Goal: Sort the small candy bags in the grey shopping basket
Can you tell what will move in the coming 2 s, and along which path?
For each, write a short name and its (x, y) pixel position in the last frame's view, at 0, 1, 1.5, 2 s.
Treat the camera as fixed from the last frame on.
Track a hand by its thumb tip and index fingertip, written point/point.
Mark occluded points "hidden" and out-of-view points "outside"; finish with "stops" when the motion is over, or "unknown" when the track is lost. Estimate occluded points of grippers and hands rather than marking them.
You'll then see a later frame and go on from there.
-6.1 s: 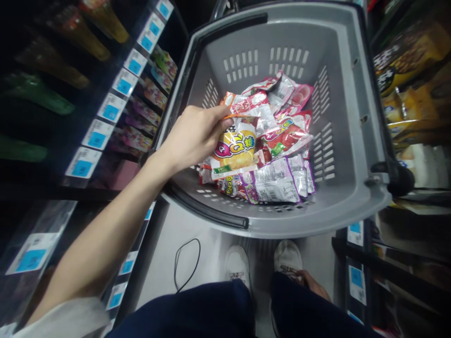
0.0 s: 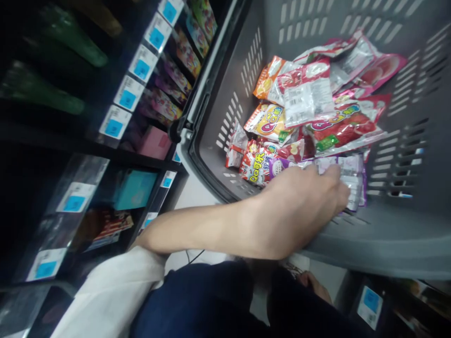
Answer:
purple grape QQ candy bag: (328, 173) (448, 262) (316, 271) (330, 258)
left hand: (324, 189)/(338, 184) outside (300, 313)/(293, 309) (286, 259)/(299, 272)

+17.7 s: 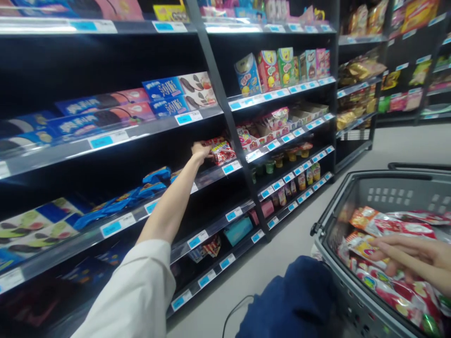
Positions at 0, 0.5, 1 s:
red cola candy bag: (221, 150) (229, 155) hidden
left hand: (214, 146)/(209, 143) (231, 157)/(231, 155) (338, 217)/(334, 215)

